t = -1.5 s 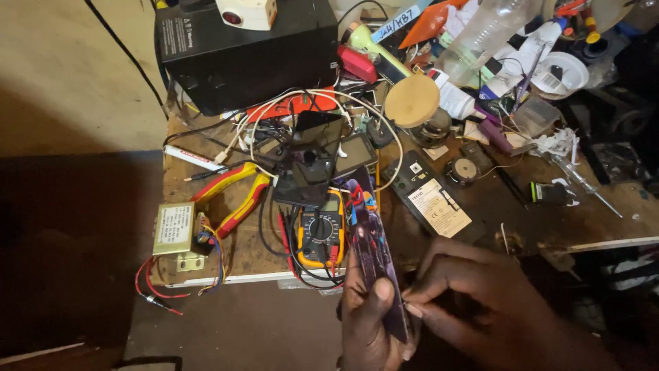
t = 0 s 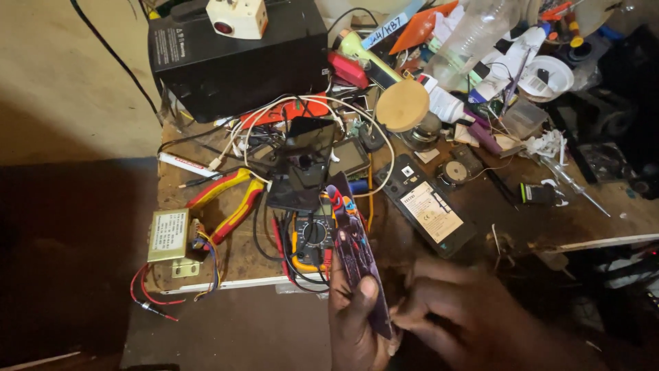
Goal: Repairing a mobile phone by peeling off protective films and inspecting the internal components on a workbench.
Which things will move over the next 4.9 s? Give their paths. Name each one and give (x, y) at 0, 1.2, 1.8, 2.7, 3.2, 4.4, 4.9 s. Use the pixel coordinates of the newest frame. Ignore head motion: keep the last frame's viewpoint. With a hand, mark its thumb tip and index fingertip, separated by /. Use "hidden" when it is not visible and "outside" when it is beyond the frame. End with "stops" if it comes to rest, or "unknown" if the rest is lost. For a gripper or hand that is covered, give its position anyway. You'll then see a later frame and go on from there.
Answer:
phone back cover with ninja turtle print: (359, 256) (367, 257) (368, 258) (362, 258) (376, 258) stops
left hand: (373, 281)/(352, 226) (382, 282)/(356, 219) (383, 284)/(358, 225) (376, 284)/(355, 223) (391, 287)/(378, 236) (391, 288)/(385, 247) (389, 287)/(377, 241)
right hand: (399, 323)/(410, 328) (396, 295)/(412, 304) (403, 305)/(418, 320) (399, 315)/(413, 330) (402, 269)/(422, 281) stops

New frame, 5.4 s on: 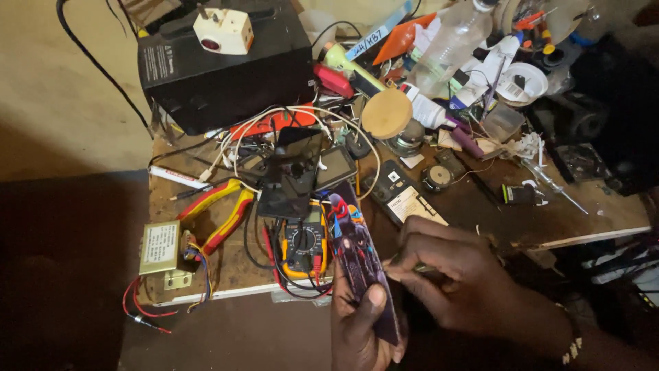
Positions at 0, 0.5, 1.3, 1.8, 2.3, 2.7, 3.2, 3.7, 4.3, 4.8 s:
phone back cover with ninja turtle print: (364, 264) (359, 264) (350, 263) (340, 270) (351, 275) (348, 273) (338, 256) (343, 259) (392, 275) (394, 275)
left hand: (379, 289)/(362, 241) (375, 289)/(357, 237) (367, 286)/(344, 234) (356, 299)/(330, 233) (368, 316)/(347, 228) (364, 316)/(342, 223) (366, 284)/(324, 241) (378, 289)/(336, 239) (413, 321)/(399, 238) (416, 325)/(406, 235)
right hand: (385, 271)/(406, 283) (386, 280)/(400, 287) (384, 291)/(393, 300) (411, 342)/(422, 345) (402, 337)/(395, 336) (394, 348)/(390, 338) (394, 307)/(396, 311) (394, 299)/(404, 305) (417, 277)/(438, 286) (425, 262)/(443, 284)

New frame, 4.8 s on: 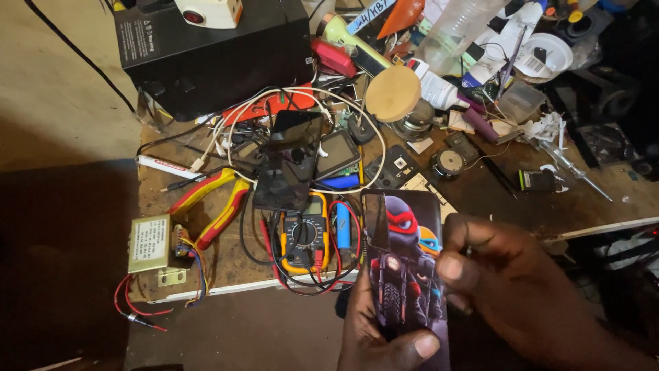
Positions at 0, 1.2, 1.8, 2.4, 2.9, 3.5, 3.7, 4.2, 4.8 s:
phone back cover with ninja turtle print: (406, 278) (387, 277) (386, 277) (349, 240) (443, 252) (454, 299) (456, 301) (446, 303) (418, 308)
small green-handled screwdriver: hidden (441, 317) (440, 317) hidden hidden (500, 262) (498, 261) (486, 262) (484, 267)
left hand: (435, 343)/(419, 233) (376, 303)/(402, 236) (374, 302)/(399, 238) (349, 277)/(325, 225) (347, 302)/(323, 280) (463, 304)/(470, 257) (481, 339)/(463, 251) (482, 342)/(423, 239) (426, 327)/(404, 248)
right hand: (441, 263)/(460, 286) (399, 368)/(415, 335) (400, 367)/(415, 336) (409, 287)/(414, 305) (534, 239)/(562, 276) (453, 269)/(496, 285) (454, 268)/(488, 288) (437, 262)/(466, 287) (500, 253)/(455, 267)

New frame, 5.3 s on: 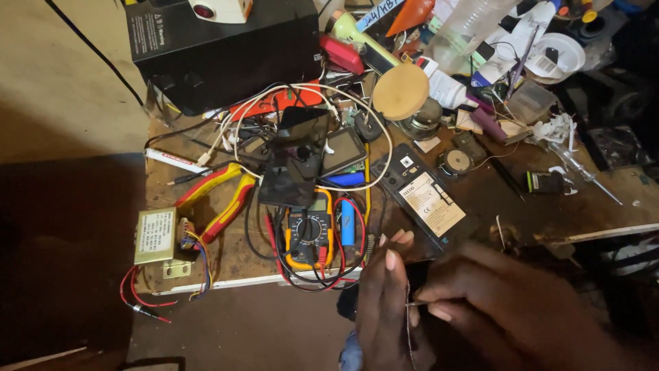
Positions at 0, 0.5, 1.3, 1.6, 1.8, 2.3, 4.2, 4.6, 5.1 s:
phone back cover with ninja turtle print: (409, 314) (408, 318) (401, 313) (413, 307) (415, 312) (415, 316) (374, 289) (360, 296) (367, 303)
small green-handled screwdriver: (422, 303) (415, 308) (438, 278) (446, 268) (423, 299) hidden hidden (458, 271) (376, 299)
left hand: (411, 299)/(397, 253) (399, 306)/(400, 261) (402, 290)/(396, 252) (416, 294)/(410, 247) (411, 296)/(398, 249) (400, 269)/(405, 249) (388, 287)/(347, 246) (373, 292)/(332, 240) (370, 291)/(352, 246)
right hand: (435, 309)/(416, 303) (440, 328)/(414, 301) (438, 339)/(454, 346) (467, 285)/(457, 274) (440, 309)/(427, 291) (439, 317)/(428, 297) outside (451, 300)/(425, 290) (403, 310)/(377, 291)

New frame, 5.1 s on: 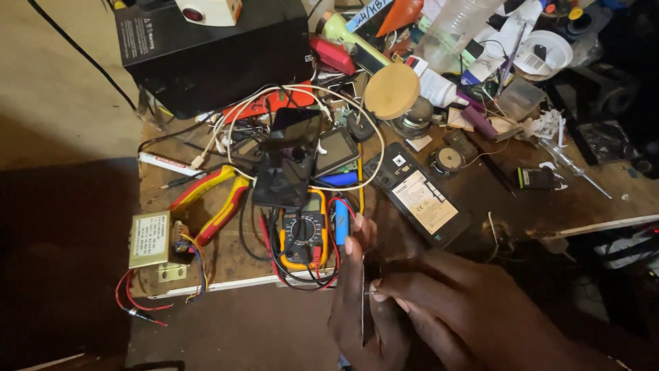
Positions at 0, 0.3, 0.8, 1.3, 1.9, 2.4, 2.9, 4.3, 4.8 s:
small green-handled screwdriver: (375, 294) (375, 283) (372, 300) (364, 283) (360, 280) (366, 277) (362, 308) (369, 269) (366, 291)
left hand: (368, 285)/(350, 242) (369, 282)/(353, 243) (375, 280)/(354, 243) (381, 247)/(361, 250) (366, 289)/(344, 241) (368, 292)/(346, 246) (382, 244)/(375, 221) (373, 291)/(349, 243) (374, 294)/(355, 250)
right hand: (401, 303)/(375, 286) (399, 291)/(381, 285) (385, 308)/(391, 311) (379, 291)/(385, 297) (375, 283)/(384, 293) (375, 281)/(388, 291) (379, 306)/(376, 302) (379, 275)/(395, 285) (386, 292)/(386, 290)

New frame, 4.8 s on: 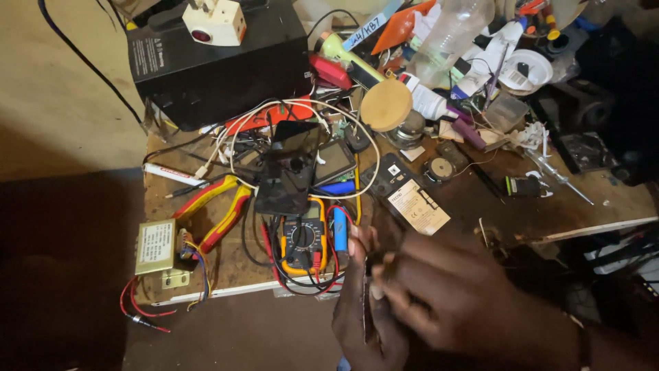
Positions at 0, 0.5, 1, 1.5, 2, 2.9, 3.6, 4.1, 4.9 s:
small green-handled screwdriver: (363, 287) (361, 308) (370, 275) (364, 335) (368, 295) (361, 300) hidden hidden hidden
left hand: (370, 291)/(353, 250) (377, 283)/(352, 251) (375, 290)/(352, 244) (392, 264)/(365, 248) (374, 297)/(353, 248) (378, 281)/(353, 239) (359, 233)/(382, 248) (367, 289)/(347, 251) (351, 241)/(346, 252)
right hand: (381, 288)/(382, 287) (375, 303)/(372, 298) (384, 285)/(386, 286) (370, 322)/(384, 322) (387, 312)/(382, 304) (383, 311)/(372, 300) (378, 321)/(374, 310) (374, 321)/(370, 310) (387, 313)/(362, 295)

